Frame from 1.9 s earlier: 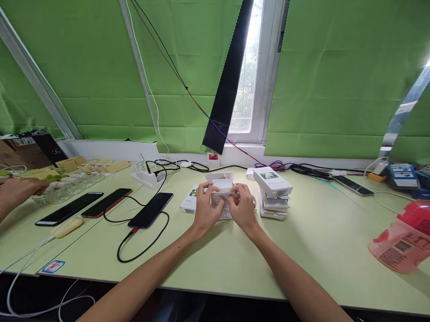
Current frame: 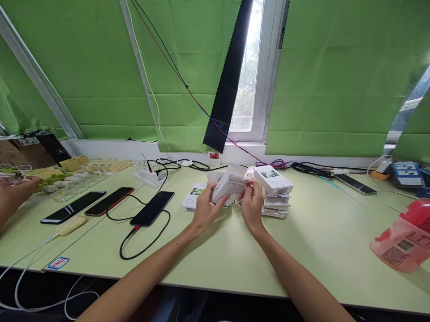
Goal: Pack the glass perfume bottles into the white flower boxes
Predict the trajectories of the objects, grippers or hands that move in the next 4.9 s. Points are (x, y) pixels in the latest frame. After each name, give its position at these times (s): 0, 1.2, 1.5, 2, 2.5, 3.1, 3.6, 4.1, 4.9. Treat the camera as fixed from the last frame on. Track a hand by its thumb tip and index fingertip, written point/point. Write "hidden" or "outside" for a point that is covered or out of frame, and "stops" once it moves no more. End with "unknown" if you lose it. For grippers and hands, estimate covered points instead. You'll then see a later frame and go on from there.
white flower-printed box: (228, 185) (201, 185) (203, 189) (204, 189) (203, 188) (202, 188) (200, 190) (195, 189) (195, 189)
plain white inner box: (215, 176) (215, 176) (215, 176) (215, 176) (215, 176) (215, 176) (215, 176) (224, 174) (223, 166)
left hand: (227, 195)/(221, 186) (192, 195)/(194, 190) (197, 199)/(196, 194) (195, 210)/(199, 196) (192, 206)/(199, 197) (203, 208)/(200, 197) (204, 183)/(203, 177) (220, 175)/(217, 172) (216, 167)/(217, 168)
right hand: (250, 185)/(242, 180) (244, 183)/(242, 181) (242, 184)/(241, 182) (241, 185)/(239, 183) (240, 185)/(237, 184) (235, 187)/(230, 190) (216, 201)/(216, 215) stops

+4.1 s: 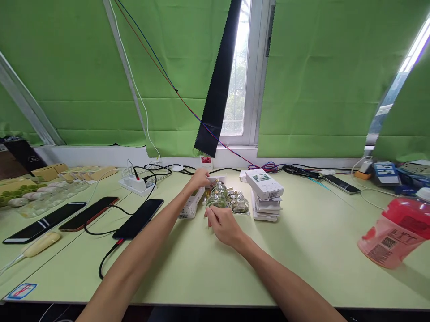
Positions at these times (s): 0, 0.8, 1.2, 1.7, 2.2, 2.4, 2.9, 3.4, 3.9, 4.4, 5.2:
plain white inner box: (215, 181) (213, 173) (213, 161) (227, 185) (227, 193) (226, 194) (220, 194) (214, 198) (214, 200) (212, 202) (209, 202)
left hand: (213, 180)/(209, 178) (208, 173)/(209, 174) (207, 162)/(207, 160) (215, 200)/(221, 195) (222, 208)/(224, 201) (222, 212)/(223, 199) (206, 201)/(210, 192) (216, 206)/(214, 187) stops
right hand: (207, 208)/(208, 224) (208, 208)/(210, 223) (215, 201)/(212, 211) (229, 188)/(228, 182) (224, 192)/(225, 186) (225, 191)/(227, 185) (211, 203)/(225, 181) (203, 217)/(218, 187) (204, 219)/(217, 188) (209, 218)/(217, 185) (214, 216)/(214, 185)

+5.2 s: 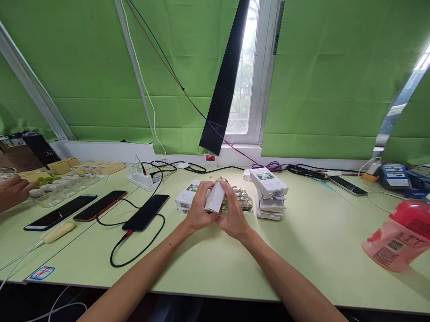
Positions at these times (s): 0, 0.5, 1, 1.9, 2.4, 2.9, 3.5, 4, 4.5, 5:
left hand: (220, 203)/(219, 185) (221, 204)/(218, 185) (221, 204)/(217, 185) (221, 204)/(212, 184) (221, 203)/(210, 183) (221, 203)/(210, 182) (220, 203)/(211, 183) (221, 203)/(211, 184) stops

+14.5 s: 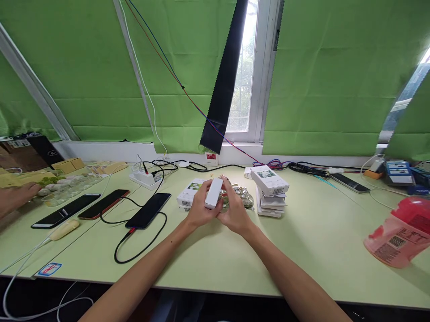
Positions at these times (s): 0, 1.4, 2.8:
plain white inner box: (214, 193) (200, 186) (209, 193)
left hand: (222, 200)/(219, 181) (204, 183)/(203, 180) (218, 197)/(213, 181)
right hand: (218, 208)/(222, 174) (216, 202)/(217, 181) (235, 178)/(228, 171)

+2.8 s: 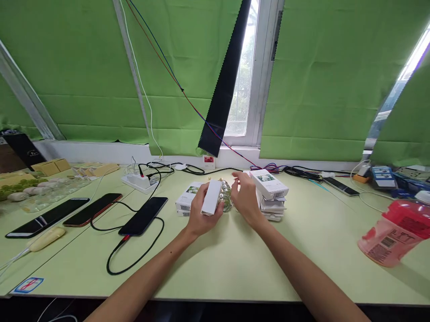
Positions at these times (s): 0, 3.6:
plain white inner box: (212, 197) (223, 213)
small white cardboard insert: (246, 173) (225, 162)
left hand: (220, 201)/(215, 185) (228, 219)/(226, 194)
right hand: (236, 182)/(229, 175) (220, 159)/(220, 154)

